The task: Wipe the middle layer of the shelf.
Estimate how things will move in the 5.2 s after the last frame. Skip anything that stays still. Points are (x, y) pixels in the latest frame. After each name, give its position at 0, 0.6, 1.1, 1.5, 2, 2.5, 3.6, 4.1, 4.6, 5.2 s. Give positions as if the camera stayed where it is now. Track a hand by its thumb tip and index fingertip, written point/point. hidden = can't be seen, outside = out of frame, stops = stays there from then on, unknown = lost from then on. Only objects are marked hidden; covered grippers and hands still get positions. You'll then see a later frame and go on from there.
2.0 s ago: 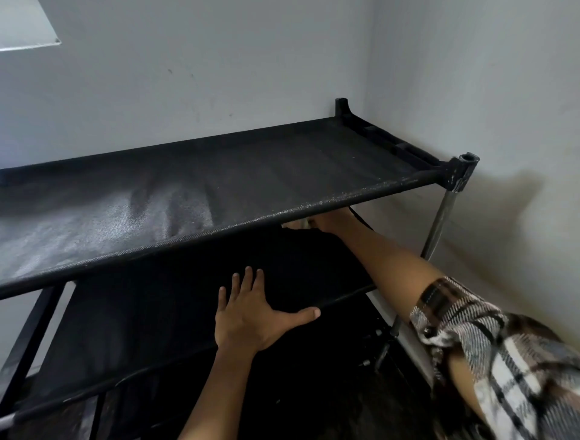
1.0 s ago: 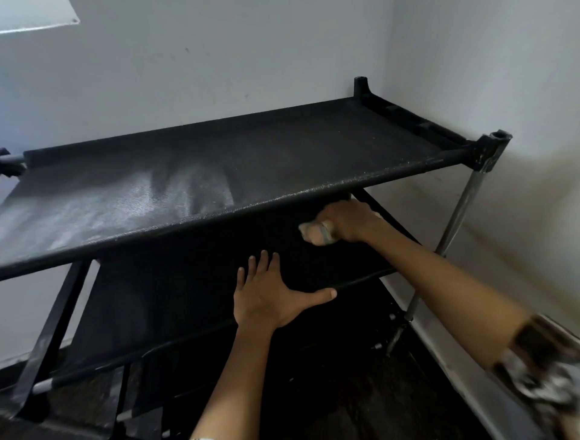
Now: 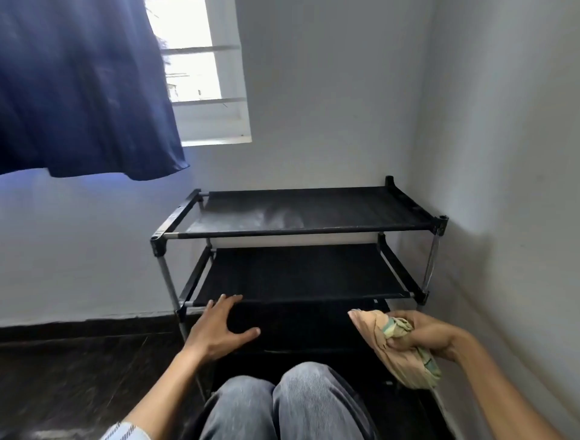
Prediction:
pale yellow cleaning cloth with blue stripe: (395, 343) (335, 272) (314, 258) (323, 277) (348, 344) (256, 331) (234, 315) (234, 340) (257, 303) (257, 343)
left hand: (261, 329)/(242, 291) (255, 307)/(241, 278) (285, 293)/(265, 273) (283, 290)/(263, 263) (217, 359)/(201, 333) (237, 350)/(222, 328) (239, 353)/(218, 334) (240, 352)/(221, 335) stops
right hand: (389, 358)/(380, 330) (333, 281)/(326, 264) (310, 258)/(306, 254) (326, 279)/(313, 274) (348, 355)/(331, 338) (269, 336)/(249, 319) (242, 317)/(234, 307) (240, 340)/(226, 333) (254, 295)/(268, 292) (265, 343)/(248, 337)

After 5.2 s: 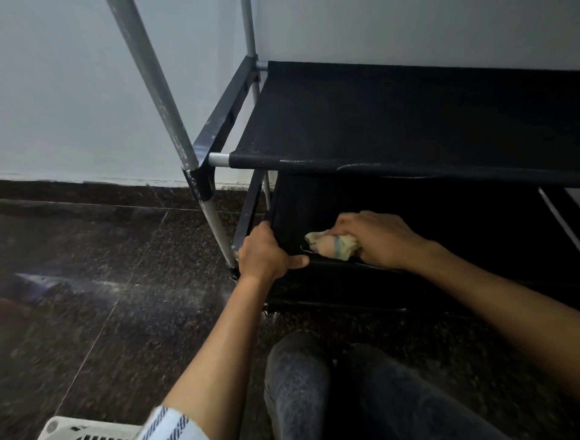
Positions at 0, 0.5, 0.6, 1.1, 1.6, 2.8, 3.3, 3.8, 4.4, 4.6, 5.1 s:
pale yellow cleaning cloth with blue stripe: (335, 246) (303, 240) (314, 246) (307, 229) (355, 191) (435, 243) (417, 211) (417, 251) (348, 225) (398, 198) (377, 203)
left hand: (308, 260)/(276, 229) (307, 258)/(275, 229) (307, 260)/(278, 232) (306, 258)/(277, 229) (306, 260)/(275, 227) (320, 255)/(288, 210) (374, 266)/(330, 217) (373, 270)/(329, 220) (376, 272)/(331, 223) (388, 273)/(330, 222) (371, 270)/(328, 220)
right hand: (351, 248)/(320, 234) (322, 237)/(289, 224) (333, 248)/(297, 232) (305, 233)/(299, 229) (346, 187)/(355, 179) (439, 249)/(411, 232) (419, 207)/(412, 201) (433, 256)/(401, 238) (361, 232)/(336, 209) (394, 198)/(405, 191) (378, 202)/(384, 193)

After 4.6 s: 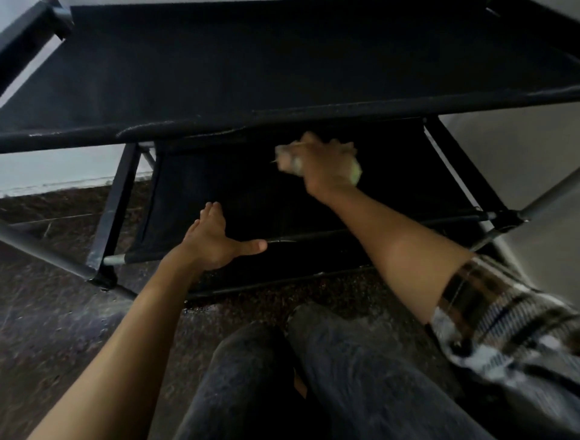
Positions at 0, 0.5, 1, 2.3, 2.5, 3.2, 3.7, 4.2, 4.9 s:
pale yellow cleaning cloth with blue stripe: (292, 161) (271, 170) (350, 151) (276, 218) (369, 196) (355, 201) (368, 187) (393, 141) (383, 162)
left hand: (276, 244)/(224, 200) (266, 243)/(221, 198) (266, 243)/(220, 196) (276, 247)/(221, 209) (276, 256)/(229, 209) (356, 226)/(307, 191) stops
right hand: (285, 161)/(300, 151) (269, 168)/(278, 158) (343, 149)/(356, 136) (282, 224)/(269, 208) (372, 199)/(359, 187) (366, 201)/(348, 184) (365, 180)/(369, 177) (400, 117)/(395, 119) (386, 167)/(374, 146)

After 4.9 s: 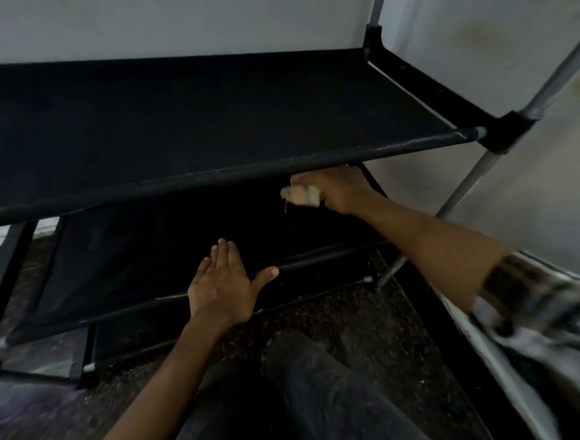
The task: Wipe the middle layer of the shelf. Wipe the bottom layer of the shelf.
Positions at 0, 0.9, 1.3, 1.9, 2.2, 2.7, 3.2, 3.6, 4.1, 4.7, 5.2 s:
pale yellow cleaning cloth with blue stripe: (304, 195) (393, 235) (369, 317) (234, 327) (197, 312) (116, 344) (146, 335) (181, 326) (120, 348) (195, 322) (250, 292)
left hand: (275, 263)/(231, 234) (236, 306)/(185, 246) (111, 401)/(40, 324) (131, 387)/(92, 350) (132, 356)/(100, 337) (108, 357)/(85, 332) (110, 357)/(93, 337) (110, 359)/(90, 337) (110, 357)/(94, 339) (110, 358)/(101, 339) (110, 357)/(102, 340)
right hand: (307, 200)/(295, 181) (411, 249)/(363, 216) (391, 327)/(328, 294) (252, 329)/(209, 316) (208, 309)/(179, 293) (109, 345)/(97, 332) (136, 339)/(136, 323) (163, 334)/(169, 321) (116, 346)/(114, 331) (182, 320)/(185, 309) (259, 298)/(247, 279)

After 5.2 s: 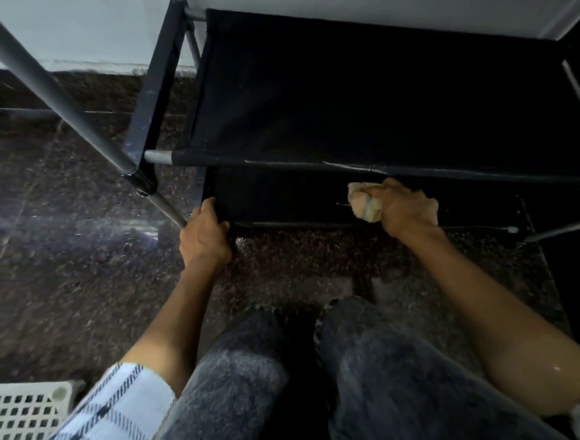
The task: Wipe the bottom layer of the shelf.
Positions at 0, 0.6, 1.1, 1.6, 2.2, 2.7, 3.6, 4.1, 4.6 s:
pale yellow cleaning cloth with blue stripe: (366, 203) (276, 210) (318, 205) (416, 209) (422, 210) (367, 212) (259, 202) (350, 204) (325, 204)
left hand: (222, 220)/(213, 203) (222, 220)/(215, 202) (222, 222)/(212, 200) (309, 223)/(285, 196) (305, 227)/(293, 204) (312, 226)/(301, 202) (282, 220)/(220, 206) (317, 223)/(220, 205) (307, 228)/(227, 201)
right hand: (377, 212)/(365, 188) (282, 210)/(267, 194) (307, 221)/(286, 185) (417, 203)/(417, 187) (418, 206)/(420, 191) (367, 217)/(363, 199) (262, 202)/(259, 190) (354, 213)/(354, 195) (324, 204)/(316, 182)

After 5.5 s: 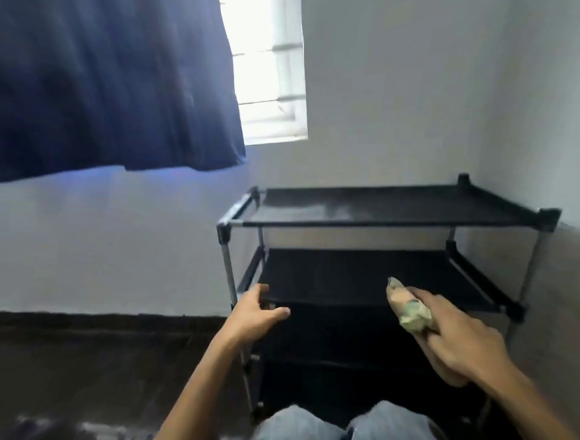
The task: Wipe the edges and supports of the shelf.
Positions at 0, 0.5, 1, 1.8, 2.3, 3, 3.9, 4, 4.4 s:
pale yellow cleaning cloth with blue stripe: (413, 317) (298, 213) (274, 232) (297, 236) (312, 237) (310, 243) (297, 216) (290, 221) (336, 223)
left hand: (290, 309)/(271, 284) (239, 225)/(228, 184) (246, 215)/(252, 185) (242, 228)/(236, 184) (235, 230)/(233, 190) (238, 224)/(247, 194) (283, 222)/(288, 221) (285, 220)/(287, 225) (290, 222)/(292, 215)
right hand: (420, 323)/(403, 283) (304, 229)/(293, 195) (259, 248)/(250, 226) (282, 247)/(291, 223) (297, 254)/(305, 219) (289, 255)/(296, 220) (297, 216)/(303, 208) (291, 222)/(299, 202) (340, 226)/(341, 208)

